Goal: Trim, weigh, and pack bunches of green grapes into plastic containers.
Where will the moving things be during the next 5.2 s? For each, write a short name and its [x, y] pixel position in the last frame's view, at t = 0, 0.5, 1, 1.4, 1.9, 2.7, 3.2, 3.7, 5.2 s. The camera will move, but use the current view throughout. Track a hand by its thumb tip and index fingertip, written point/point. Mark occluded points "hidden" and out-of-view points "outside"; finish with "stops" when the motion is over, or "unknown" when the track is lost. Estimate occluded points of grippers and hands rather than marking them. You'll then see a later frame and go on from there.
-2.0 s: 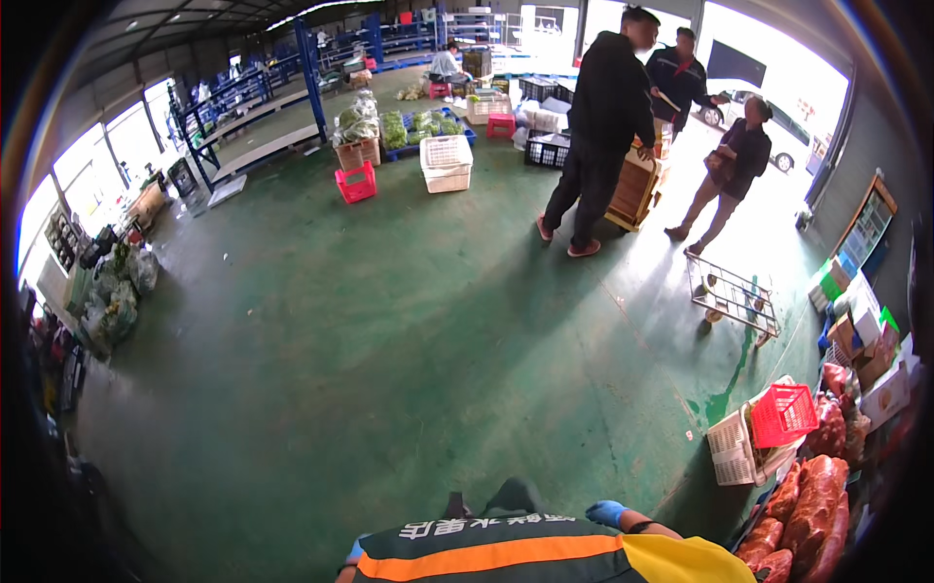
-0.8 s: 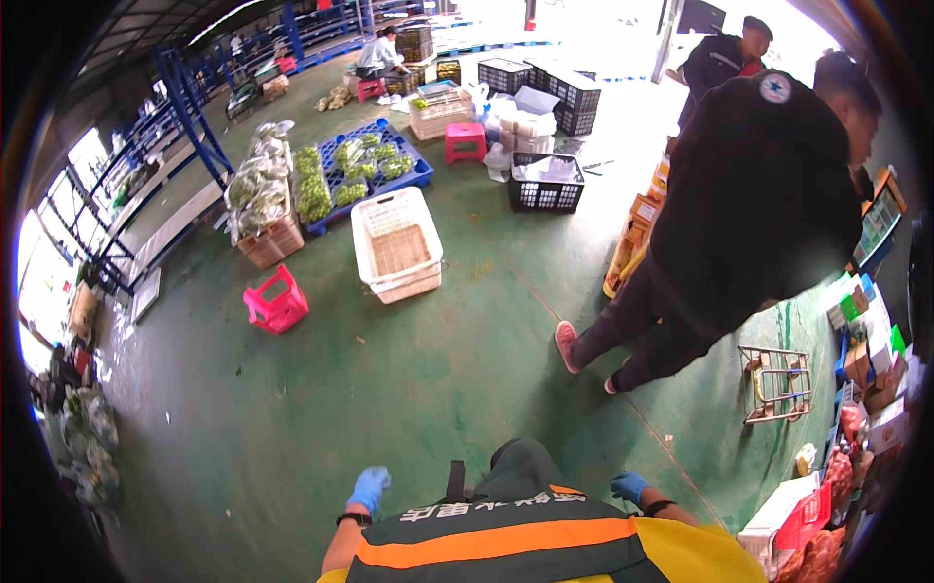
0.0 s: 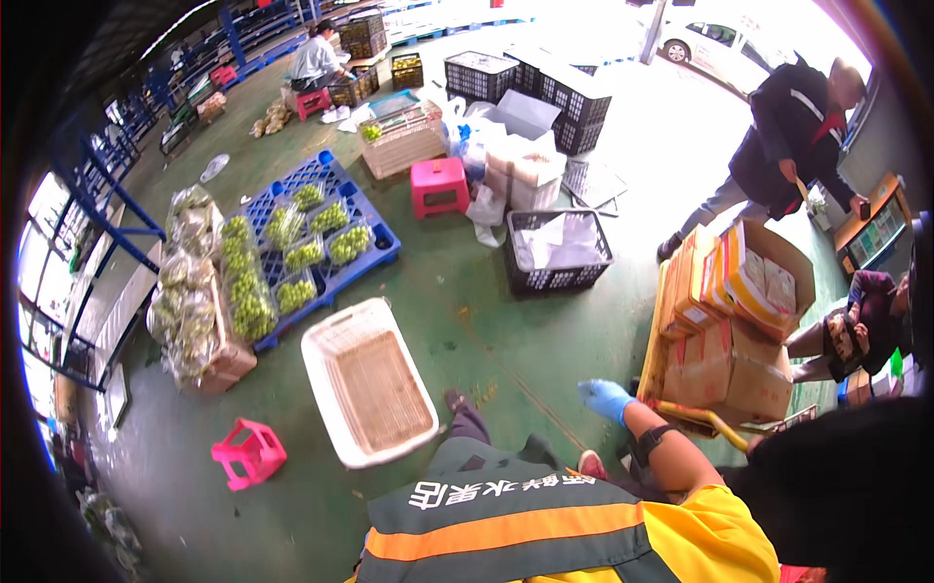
black plastic crate with white paper lining: [558, 249] [558, 249] [543, 226] [530, 213] [516, 178] hidden hidden [567, 226] [567, 226]
clear plastic clamshell container: hidden hidden hidden hidden hidden hidden hidden [538, 176] [376, 82]
left hand: [405, 513]/[403, 514] [354, 276]/[354, 277] [342, 264]/[341, 270] [319, 193]/[319, 199] [354, 144]/[351, 149] [401, 135]/[398, 130] [403, 137]/[401, 127] [399, 123]/[401, 115] [395, 92]/[393, 90]
right hand: [585, 399]/[584, 390] [571, 334]/[572, 340] [510, 152]/[516, 158] [488, 158]/[492, 165] [474, 123]/[481, 131] [528, 175]/[529, 179] [510, 156]/[512, 158] [508, 172]/[511, 171] [432, 83]/[432, 76]

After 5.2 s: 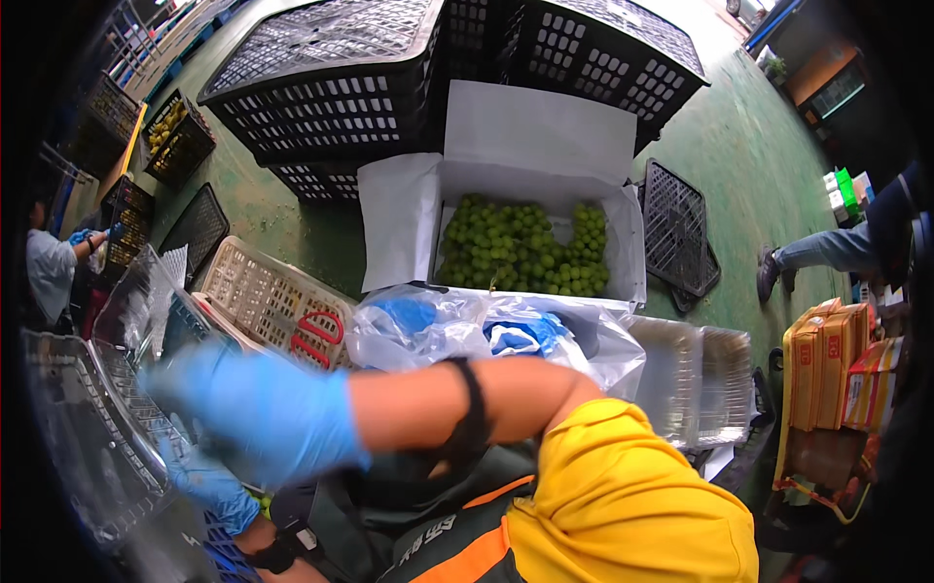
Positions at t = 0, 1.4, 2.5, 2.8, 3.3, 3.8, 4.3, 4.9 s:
red-handled scissors: [312, 334] [312, 334] [312, 334] [312, 334] [315, 334] [313, 334] [303, 324] [208, 429]
clear plastic clamshell container: [109, 408] [225, 358] [201, 381] [194, 367] stops
long-stemmed bunch of green grapes: hidden [135, 317] [198, 363] stops
compact bunch of green grapes: [245, 499] [245, 499] [250, 499] [254, 493] [172, 505] [165, 417] [163, 418] [170, 433]
left hand: [171, 455]/[156, 422] [209, 426]/[206, 410] [246, 486]/[227, 498] [259, 480]/[239, 495] [173, 514]/[167, 482] [183, 424]/[140, 391] [187, 426]/[137, 407] [154, 448]/[159, 420]
right hand: [226, 398]/[186, 360] [117, 292]/[117, 303] [181, 362]/[196, 335] [239, 321]/[247, 309] [328, 325]/[338, 306] [334, 340]/[313, 292] [309, 325]/[301, 308] [220, 449]/[216, 415]

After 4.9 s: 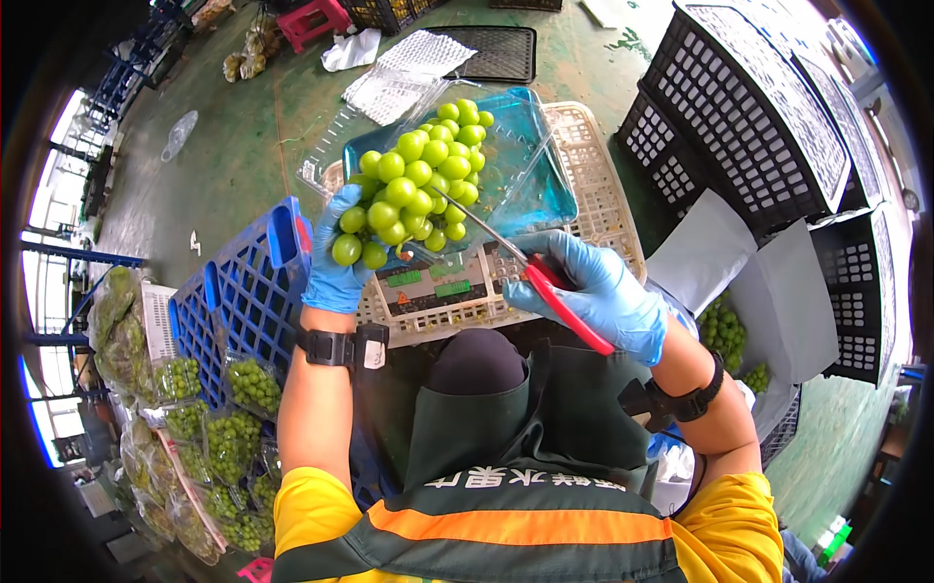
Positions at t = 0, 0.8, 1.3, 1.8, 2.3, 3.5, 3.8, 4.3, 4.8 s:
red-handled scissors: [537, 274] [534, 284] [542, 233] [545, 239] [556, 242] [454, 273] [445, 270] [518, 295] [600, 309]
compact bunch of green grapes: [400, 197] [445, 212] [448, 207] [436, 208] [428, 203] [420, 204] [420, 204] [420, 204] [442, 197]
left hand: [354, 188]/[389, 170] [433, 220]/[429, 163] [453, 202]/[444, 151] [420, 205]/[394, 151] [404, 210]/[388, 167] [479, 325]/[453, 278] [479, 319]/[466, 270] [368, 265]/[354, 249] [450, 225]/[421, 158]
right hand: [517, 299]/[525, 257] [504, 290]/[526, 290] [496, 236]/[513, 250] [503, 231]/[507, 258] [514, 229]/[513, 257] [423, 262]/[432, 271] [416, 268]/[434, 265] [492, 285]/[491, 291] [599, 275]/[569, 282]

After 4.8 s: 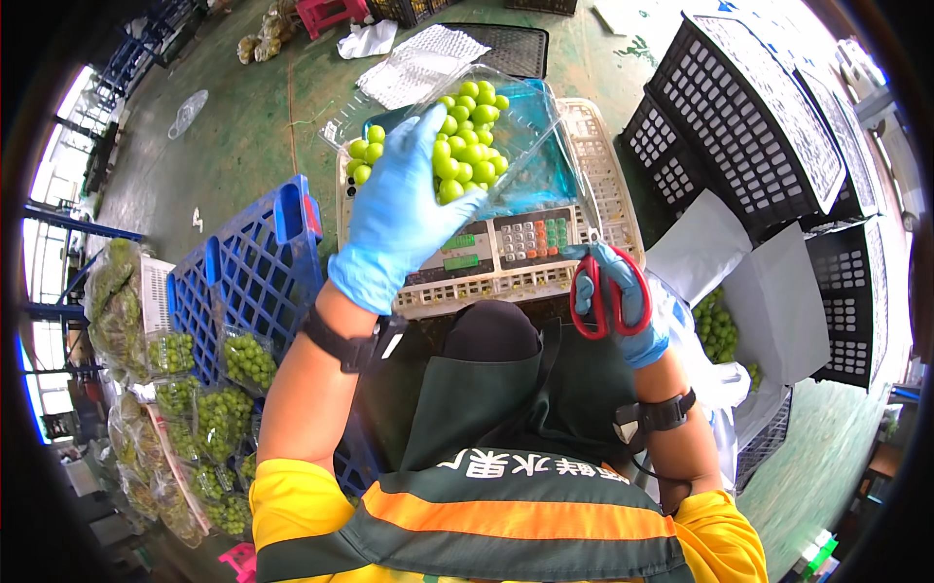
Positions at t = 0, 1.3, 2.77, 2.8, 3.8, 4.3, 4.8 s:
red-handled scissors: [604, 277] [635, 222] [636, 235] [636, 236] [609, 236] stops
clear plastic clamshell container: [460, 138] [460, 138] [460, 138] [460, 138] [422, 134] [450, 141] [463, 134]
long-stemmed bunch of green grapes: [474, 117] [474, 117] [474, 117] [474, 117] [436, 147] [442, 139] [458, 134]
compact bunch of green grapes: [457, 165] [303, 269] [511, 131] [511, 131] [493, 133] [494, 134] [502, 151]
small cluster of green grapes: [366, 153] [366, 153] [342, 151] [325, 155] [367, 289] stops
left hand: [463, 191]/[440, 125] [274, 276]/[268, 256] [349, 172]/[343, 148] [330, 174]/[321, 152] [305, 125]/[331, 123] [355, 179]/[373, 163] [324, 174]/[340, 149]
right hand: [603, 245]/[574, 253] [618, 204]/[613, 206] [618, 220]/[630, 220] [617, 220]/[632, 217] [495, 166]/[503, 152] [543, 106]/[535, 119] [513, 65]/[501, 69]

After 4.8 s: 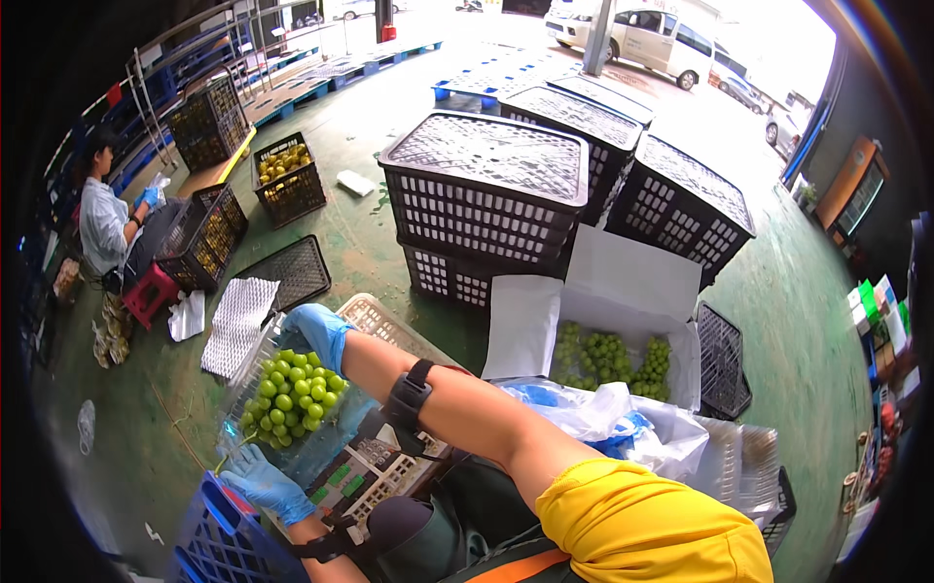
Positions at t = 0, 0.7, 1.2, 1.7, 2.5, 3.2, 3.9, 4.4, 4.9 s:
clear plastic clamshell container: [289, 394] [291, 384] [291, 390] [290, 407] outside outside hidden hidden hidden
long-stemmed bunch of green grapes: [285, 398] [290, 389] [283, 390] [279, 415] outside outside hidden hidden hidden
left hand: [223, 470]/[222, 445] [271, 447]/[267, 437] [252, 454]/[250, 440] [290, 448]/[294, 444] outside outside/[223, 578] [700, 482]/[710, 410] [779, 470]/[774, 418] [729, 446]/[714, 407]
right hand: [285, 323]/[280, 331] [303, 298]/[300, 299] [347, 364]/[351, 364] [373, 352]/[374, 364] [281, 523]/[283, 519] [640, 411]/[642, 422] [593, 479]/[588, 466] [677, 465]/[677, 472] [676, 462]/[674, 469]

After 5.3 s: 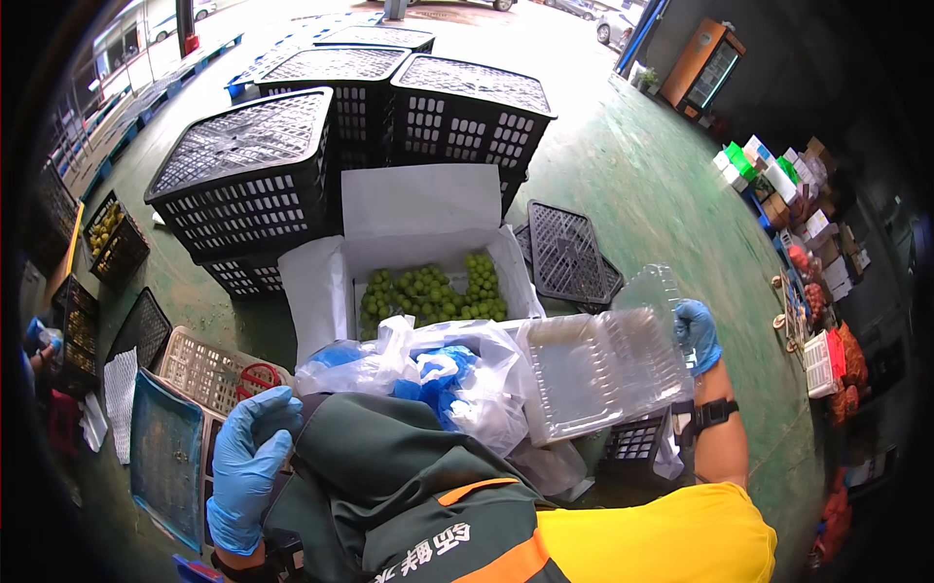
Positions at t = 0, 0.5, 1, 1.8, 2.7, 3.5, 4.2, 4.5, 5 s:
clear plastic clamshell container: [642, 338] [214, 330] [110, 455] [151, 467] [166, 476] [150, 457] [149, 463] [147, 461] [149, 471]
slender bunch of green grapes: hidden hidden [360, 276] [381, 299] [105, 414] [143, 448] [144, 456] stops
bunch of green grapes: hidden hidden hidden hidden hidden hidden [451, 317] [440, 287] [416, 255]
left hand: [293, 438]/[284, 391] [309, 454]/[259, 405] [137, 523]/[134, 504] [164, 532]/[173, 513] [178, 496]/[183, 502] [178, 507]/[170, 493] [189, 504]/[190, 507] [179, 504]/[189, 508] [181, 522]/[180, 516]
right hand: [680, 306]/[680, 320] [178, 326]/[174, 340] [358, 209]/[352, 211] [389, 310]/[391, 309] [114, 415]/[110, 419] [326, 206]/[321, 199] [439, 304]/[445, 304] [461, 260]/[462, 264] [428, 226]/[426, 234]

